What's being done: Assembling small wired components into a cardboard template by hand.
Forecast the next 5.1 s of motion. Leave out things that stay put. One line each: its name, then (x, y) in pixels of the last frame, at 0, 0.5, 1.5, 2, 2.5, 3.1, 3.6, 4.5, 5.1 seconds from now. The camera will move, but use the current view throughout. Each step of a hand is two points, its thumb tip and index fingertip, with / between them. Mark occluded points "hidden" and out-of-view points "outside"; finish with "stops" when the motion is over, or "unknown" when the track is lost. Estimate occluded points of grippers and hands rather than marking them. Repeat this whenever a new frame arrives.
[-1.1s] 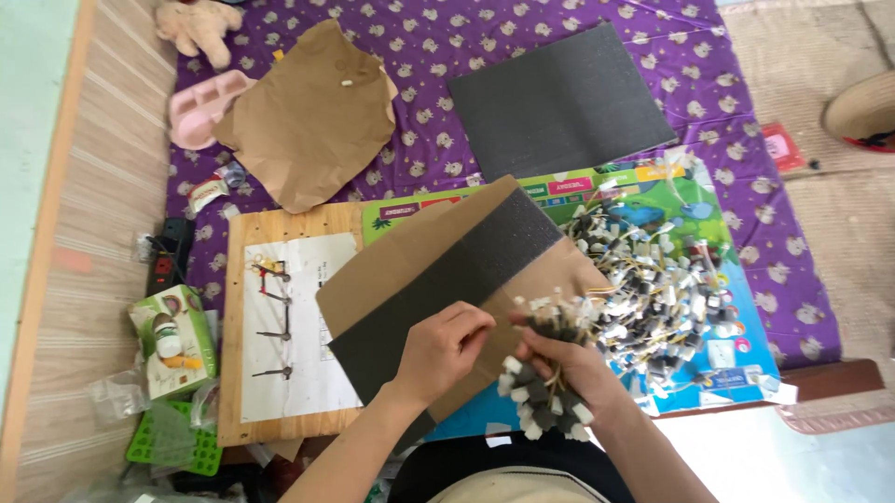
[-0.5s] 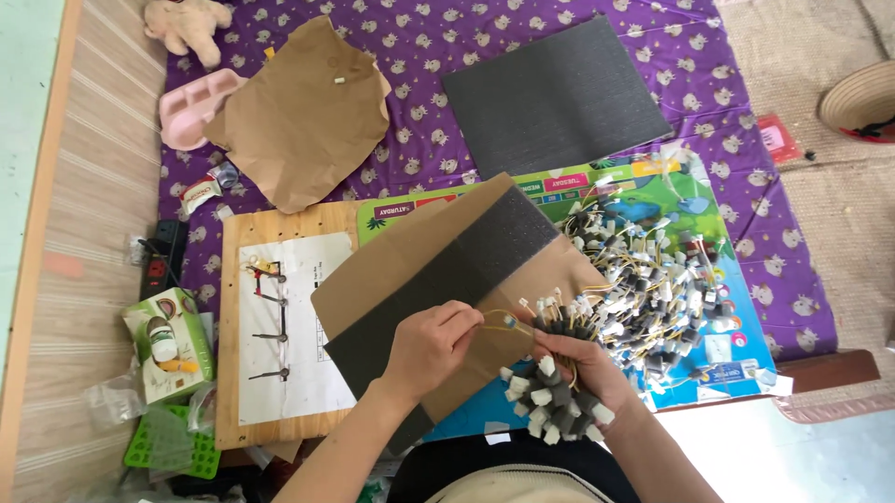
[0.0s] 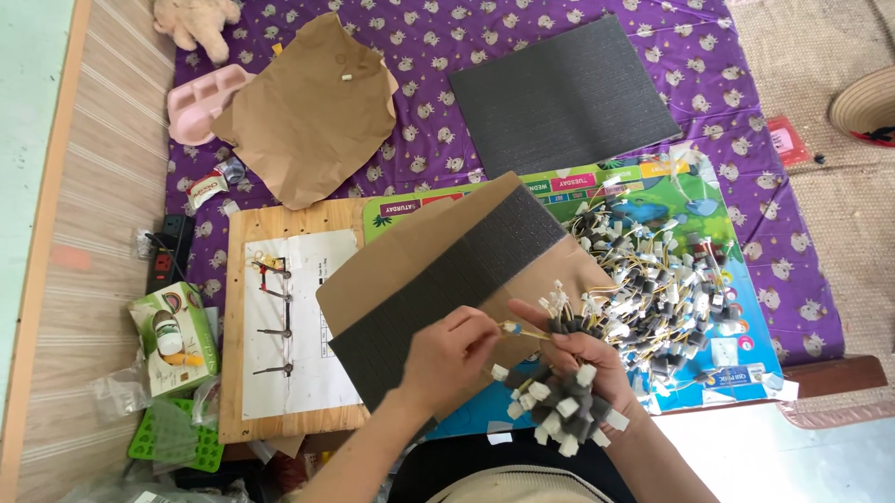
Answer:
bundle of foam-wrapped wires with white connectors: (564, 380) (551, 379) (547, 371) (540, 369) (528, 369) (519, 380) (502, 383) (499, 384) (494, 381)
single yellow wire with white connectors and foam sleeve: (515, 328) (515, 331) (509, 325) (499, 330) (476, 361) (456, 347) (442, 367) (439, 371) (434, 353)
left hand: (494, 335)/(493, 337) (501, 336)/(505, 333) (459, 322)/(478, 319) (490, 342)/(485, 359) (467, 361)/(465, 373) (407, 340)/(418, 334) (372, 392)/(393, 377) (384, 390)/(400, 376) (365, 456)/(321, 451)
right hand: (556, 342)/(513, 309) (529, 352)/(551, 377) (519, 341)/(526, 373) (512, 326)/(510, 350) (499, 342)/(508, 343) (486, 353)/(477, 336) (468, 364)/(472, 326) (466, 365)/(468, 324) (468, 354)/(482, 372)

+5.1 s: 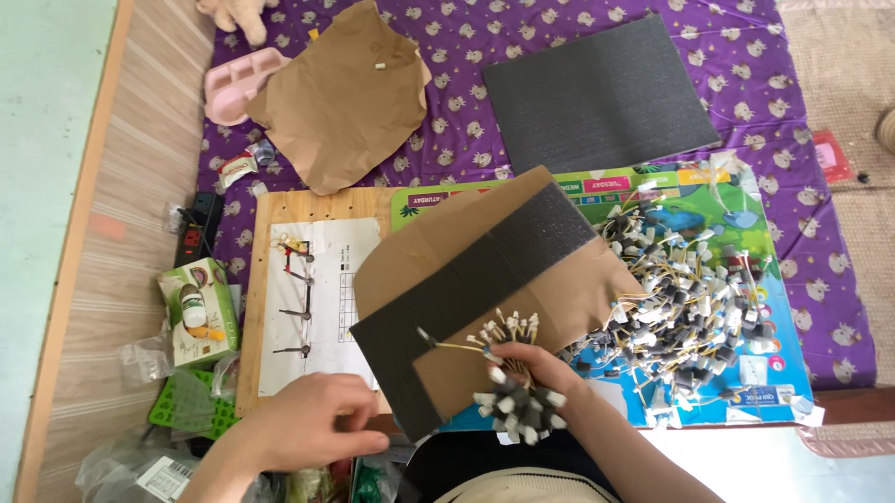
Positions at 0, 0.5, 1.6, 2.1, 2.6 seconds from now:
bundle of foam-wrapped wires with white connectors: (516, 380) (541, 394) (561, 371) (558, 374) (551, 382)
single yellow wire with white connectors and foam sleeve: (457, 347) (460, 424) (480, 285) (469, 298) (474, 289)
left hand: (385, 443)/(344, 434) (474, 348)/(463, 340) (500, 338)/(471, 358) (501, 330)/(474, 356) (506, 319)/(478, 350)
right hand: (491, 351)/(504, 370) (516, 390)/(513, 396) (508, 350)/(532, 361) (512, 350)/(508, 350) (500, 384)/(503, 365)

